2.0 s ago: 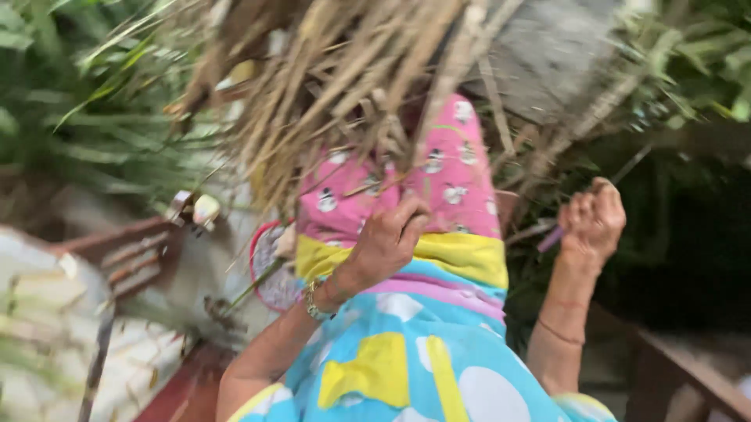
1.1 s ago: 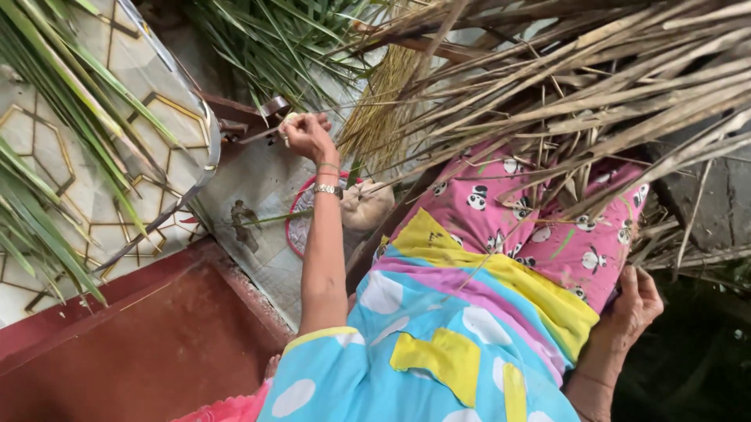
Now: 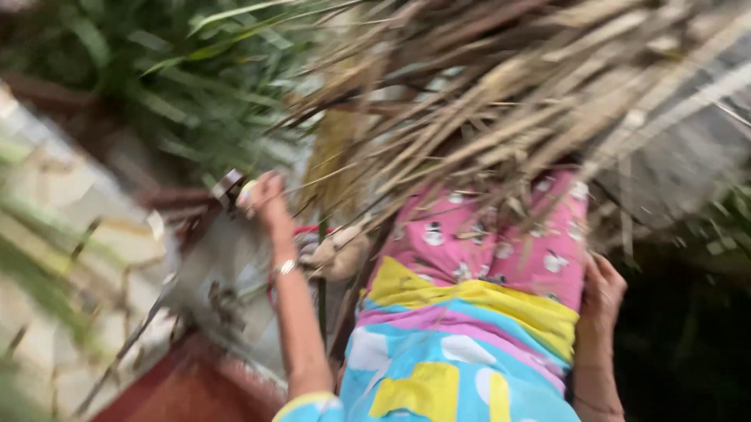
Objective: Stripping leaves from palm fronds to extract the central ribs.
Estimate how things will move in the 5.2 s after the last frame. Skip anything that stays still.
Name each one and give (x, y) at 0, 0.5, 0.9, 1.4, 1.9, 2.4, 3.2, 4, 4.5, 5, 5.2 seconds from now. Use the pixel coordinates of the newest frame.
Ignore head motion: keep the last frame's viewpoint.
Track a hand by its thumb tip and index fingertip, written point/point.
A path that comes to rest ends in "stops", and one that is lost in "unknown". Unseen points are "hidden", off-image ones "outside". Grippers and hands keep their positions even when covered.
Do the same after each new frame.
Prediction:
knife with purple handle: hidden (576, 280) (597, 279) (574, 282) (577, 276) (660, 286) (697, 301) (628, 284) (613, 286) (622, 294) (631, 283)
long dried palm leaflet with rib: hidden (697, 104) (697, 104) (666, 144) (700, 152) outside outside (723, 198) outside (738, 182) (739, 167)
narrow dried palm leaflet: hidden (622, 101) (612, 104) (602, 126) (643, 129) (662, 144) (599, 123) (592, 129) stops
left hand: (280, 178)/(274, 172) (281, 170)/(264, 154) (567, 208)/(549, 189) (568, 218)/(572, 206) (596, 232)/(598, 228) (603, 247)/(604, 244) (527, 215)/(528, 206) (574, 244)/(578, 250) (591, 232)/(590, 230) (584, 232)/(583, 226) (577, 230)/(580, 225)
right hand: (579, 254)/(579, 251) (581, 260)/(576, 260) (601, 265)/(599, 264) (577, 228)/(573, 219) (598, 236)/(590, 234) (671, 268)/(643, 266) (705, 276)/(666, 279) (653, 275)/(614, 249) (596, 277)/(611, 264) (601, 279)/(619, 261) (604, 263)/(623, 246)

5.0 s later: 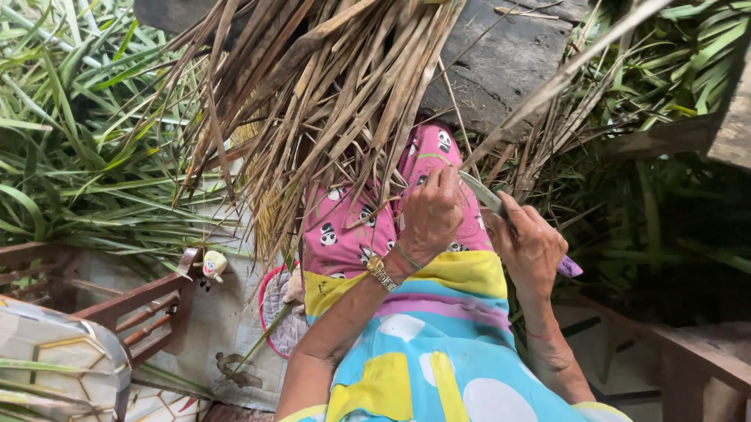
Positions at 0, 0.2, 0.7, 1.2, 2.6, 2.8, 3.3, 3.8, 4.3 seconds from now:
knife with purple handle: (513, 222) (515, 209) (589, 138) (583, 136) hidden (624, 165) (521, 200) (521, 212) (530, 204)
long dried palm leaflet with rib: (563, 79) (560, 65) (665, 68) (676, 52) (521, 37) (537, 64) (614, 87) (601, 99) (585, 115)
left hand: (456, 182)/(455, 176) (454, 182)/(453, 177) (448, 199)/(451, 190) (434, 206)/(435, 202) (354, 214)/(359, 225) (415, 208)/(421, 213) (493, 203)/(495, 199) (500, 200)/(502, 199) (511, 200)/(506, 194)
right hand: (490, 216)/(497, 194) (486, 201)/(495, 179) (561, 123)/(580, 121) (545, 126)/(576, 107) outside/(737, 82) (622, 123)/(613, 125) (502, 193)/(500, 200) (515, 185)/(512, 198) (517, 191)/(514, 202)

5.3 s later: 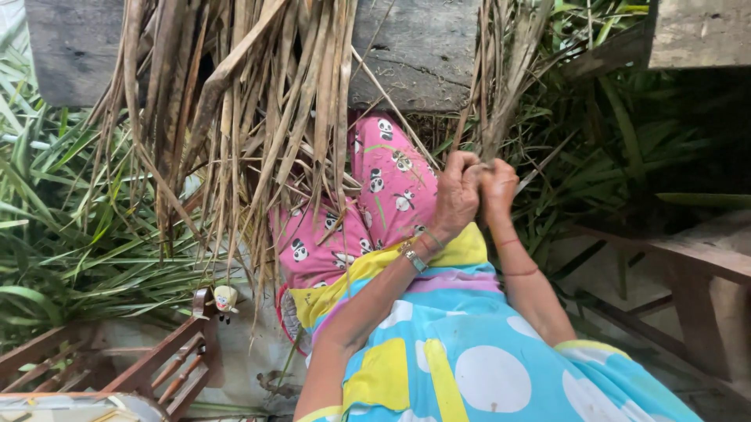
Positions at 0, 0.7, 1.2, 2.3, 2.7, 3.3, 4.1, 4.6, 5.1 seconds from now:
knife with purple handle: (493, 164) (451, 193) (430, 198) (449, 190) (446, 186) (471, 179) (551, 148) (528, 187) (441, 209)
long dried palm leaflet with rib: (509, 91) (493, 104) (486, 108) (484, 117) (466, 123) (459, 148) (501, 196) (537, 152) (497, 138)
left hand: (476, 160)/(477, 162) (442, 193)/(444, 187) (418, 201)/(423, 189) (419, 214)/(419, 215) (391, 260)/(392, 262) (342, 314)/(350, 308) (265, 328)/(270, 329) (350, 265)/(356, 265) (413, 231)/(414, 236)
right hand: (484, 167)/(484, 170) (447, 200)/(442, 177) (429, 204)/(425, 188) (443, 184)/(440, 180) (442, 184)/(441, 178) (460, 158)/(468, 164) (545, 145)/(547, 131) (520, 183)/(522, 174) (436, 216)/(435, 207)

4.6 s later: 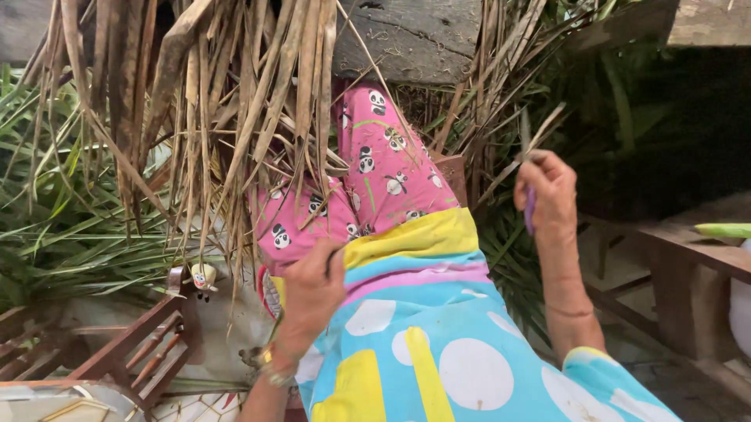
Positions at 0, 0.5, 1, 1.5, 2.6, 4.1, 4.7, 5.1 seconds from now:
knife with purple handle: (527, 170) (436, 191) (484, 149) (485, 131) (498, 160) (459, 185) (461, 182) (478, 163)
long dried palm leaflet with rib: (540, 132) (502, 117) (495, 115) (465, 132) (451, 154) (479, 141) (475, 154) (470, 163)
left hand: (339, 250)/(345, 250) (406, 215)/(408, 221) (356, 256)/(360, 264) (309, 282)/(314, 297) (387, 190)/(394, 191) (444, 192)/(440, 198) (427, 209)/(425, 217) (408, 231)/(408, 239)
right hand: (519, 166)/(521, 156) (431, 199)/(430, 189) (484, 129)/(479, 125) (486, 114)/(474, 112) (488, 149)/(486, 139) (456, 182)/(450, 180) (452, 184)/(450, 178) (475, 157)/(462, 150)

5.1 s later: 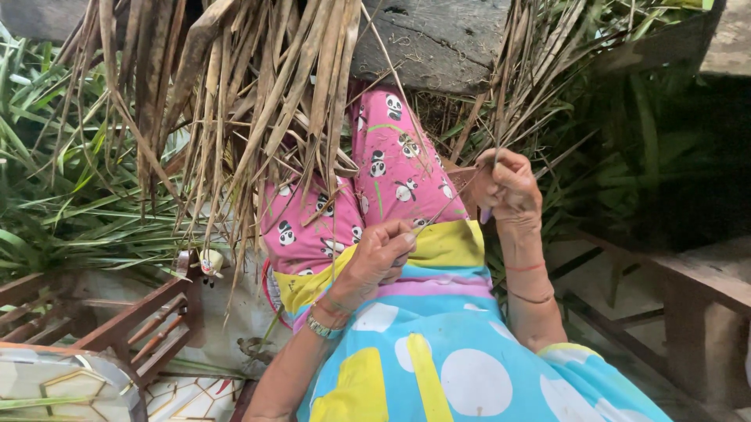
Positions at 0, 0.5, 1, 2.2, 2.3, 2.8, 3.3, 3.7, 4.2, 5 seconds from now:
knife with purple handle: (492, 173) (496, 165) (509, 145) (561, 111) (533, 130) (470, 164) (507, 121) (516, 108) (531, 93) (540, 86)
long dried palm leaflet with rib: (483, 173) (471, 173) (463, 172) (435, 179) (422, 124) (487, 130) (482, 126) (471, 126) (429, 163) (421, 170)
left hand: (414, 236)/(413, 244) (371, 266)/(367, 274) (347, 285)/(332, 295) (297, 291)/(296, 301) (323, 269)/(327, 280) (419, 193)/(421, 201) (370, 242)/(373, 251) (316, 276)/(323, 281) (274, 310)/(276, 310) (268, 324)/(273, 320)
right hand: (489, 168)/(477, 159) (498, 155)/(488, 147) (512, 131)/(503, 127) (559, 91)/(553, 79) (523, 128)/(514, 110) (461, 156)/(463, 149) (512, 99)/(502, 89) (522, 84)/(506, 74) (536, 60)/(524, 57) (538, 54)/(536, 57)

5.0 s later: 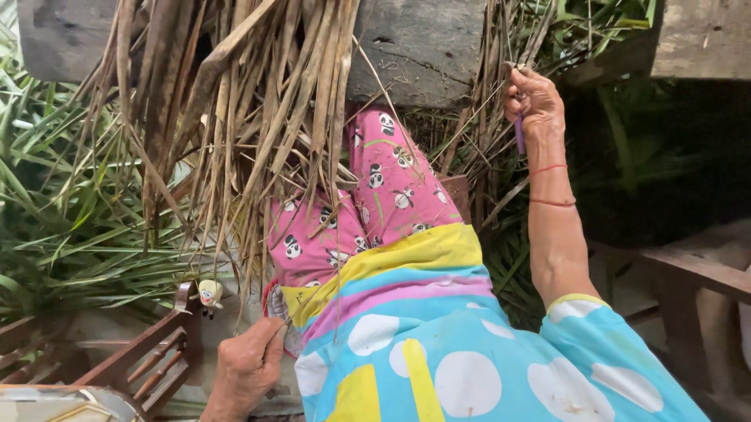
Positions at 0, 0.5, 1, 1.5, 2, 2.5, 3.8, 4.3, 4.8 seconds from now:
knife with purple handle: (516, 96) (532, 88) (468, 180) (464, 170) (446, 181) (488, 158) (490, 160) (525, 143) (473, 179)
long dried palm leaflet with rib: (417, 176) (245, 225) (277, 144) (342, 170) (391, 170) (400, 189) (432, 184) (407, 190) (434, 177)
left hand: (279, 333)/(284, 329) (257, 255)/(258, 254) (402, 146)/(393, 145) (425, 192)/(433, 178) (435, 178)/(440, 182) (431, 190)/(435, 192) (445, 188)/(448, 191) (426, 181)/(427, 186) (443, 179)/(450, 179)
right hand: (512, 69)/(510, 71) (527, 89)/(528, 85) (458, 166)/(453, 151) (461, 149)/(456, 142) (442, 183)/(439, 167) (480, 146)/(480, 138) (485, 147)/(480, 146) (520, 129)/(519, 128) (462, 173)/(458, 160)

